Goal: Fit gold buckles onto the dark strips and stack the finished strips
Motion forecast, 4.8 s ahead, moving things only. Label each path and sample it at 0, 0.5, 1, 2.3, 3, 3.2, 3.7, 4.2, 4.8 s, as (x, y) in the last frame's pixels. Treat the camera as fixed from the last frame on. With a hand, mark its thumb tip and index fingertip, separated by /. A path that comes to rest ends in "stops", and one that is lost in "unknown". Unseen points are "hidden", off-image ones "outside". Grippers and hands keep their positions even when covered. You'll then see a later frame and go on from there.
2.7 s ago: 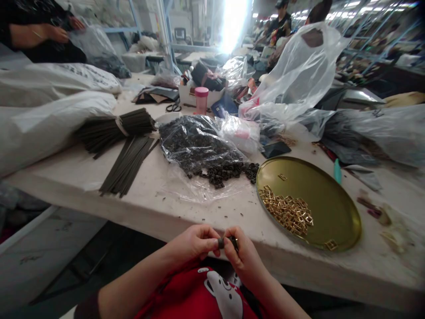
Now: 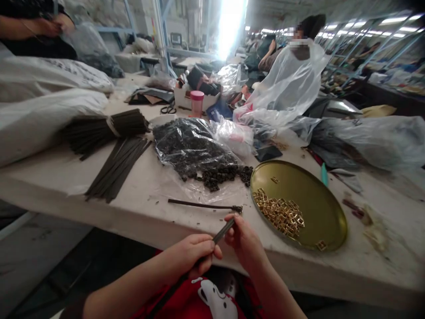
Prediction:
dark slotted strip: (203, 256) (198, 255) (201, 247) (211, 250) (214, 257) (214, 259) (204, 251) (200, 250) (205, 216)
left hand: (217, 243)/(220, 257) (217, 235)/(218, 233) (220, 229)/(219, 228) (214, 253)/(216, 249) (210, 264)/(216, 260) (211, 266)/(216, 260) (204, 256)/(210, 253) (213, 236)/(214, 241) (215, 209)/(215, 207)
right hand: (233, 215)/(225, 220) (221, 218)/(216, 224) (223, 222)/(221, 226) (224, 247)/(223, 255) (225, 258)/(229, 265) (224, 260)/(227, 268) (221, 261)/(224, 273) (220, 223)/(217, 221) (221, 191)/(218, 195)

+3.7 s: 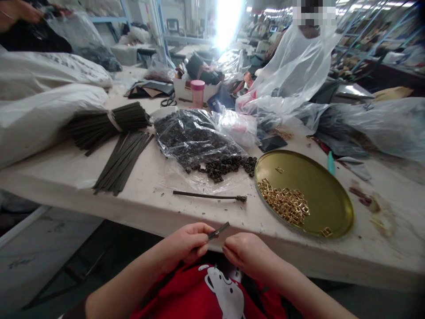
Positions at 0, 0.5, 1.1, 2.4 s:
dark slotted strip: (211, 237) (208, 236) (211, 204) (208, 208)
left hand: (212, 241)/(217, 239) (220, 223)/(221, 228) (221, 197)/(221, 196) (219, 199)/(217, 197)
right hand: (228, 246)/(231, 257) (226, 210)/(223, 209) (226, 180)/(223, 185) (237, 172)/(236, 175)

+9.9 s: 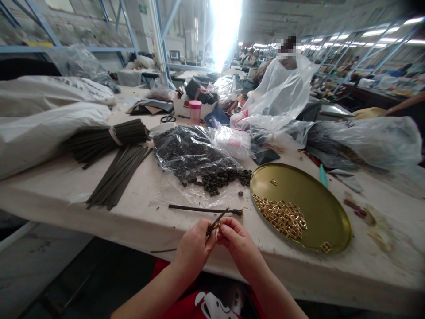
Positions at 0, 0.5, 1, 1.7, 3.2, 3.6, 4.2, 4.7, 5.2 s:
dark slotted strip: (209, 230) (209, 233) (212, 234) (206, 232) (207, 243) (210, 245) (214, 271) outside outside
gold buckle: (217, 227) (218, 229) (220, 229) (222, 233) (217, 238) (218, 242) (226, 277) outside outside
left hand: (215, 230)/(213, 234) (216, 234)/(214, 238) (219, 235)/(219, 233) (218, 231)/(218, 239) (214, 244)/(215, 248) (215, 247)/(215, 253) (218, 275)/(217, 281) outside outside
right hand: (220, 226)/(219, 225) (218, 237)/(218, 232) (223, 227)/(218, 225) (224, 233)/(221, 233) (218, 239)/(213, 239) (219, 245)/(216, 247) unknown

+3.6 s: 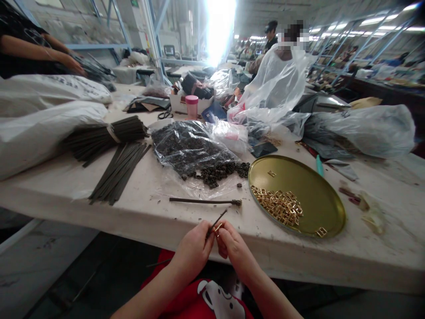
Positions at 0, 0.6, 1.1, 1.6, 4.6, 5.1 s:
dark slotted strip: (210, 231) (214, 253) (215, 300) outside hidden hidden
gold buckle: (217, 228) (225, 257) (235, 296) (224, 315) hidden hidden
left hand: (214, 232)/(215, 238) (217, 256)/(217, 262) (231, 308)/(231, 305) outside unknown

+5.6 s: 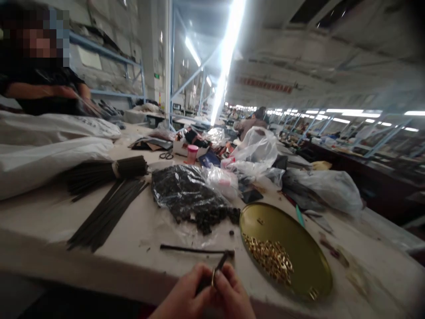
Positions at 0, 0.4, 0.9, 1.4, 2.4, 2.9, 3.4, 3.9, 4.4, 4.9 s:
dark slotted strip: (209, 278) (215, 291) (218, 279) (220, 277) (213, 295) (216, 293) (216, 300) (217, 302) (217, 287) (217, 298)
gold buckle: (214, 277) (219, 288) (219, 281) (219, 280) (213, 287) (215, 286) (215, 294) (216, 296) (215, 284) (214, 288)
right hand: (217, 268)/(213, 275) (222, 282)/(221, 287) (223, 274)/(222, 281) (225, 273)/(225, 280) (216, 291)/(219, 291) (216, 290)/(218, 289) (217, 293)/(220, 296) (217, 295)/(222, 299) (217, 286)/(223, 280) (219, 300)/(216, 285)

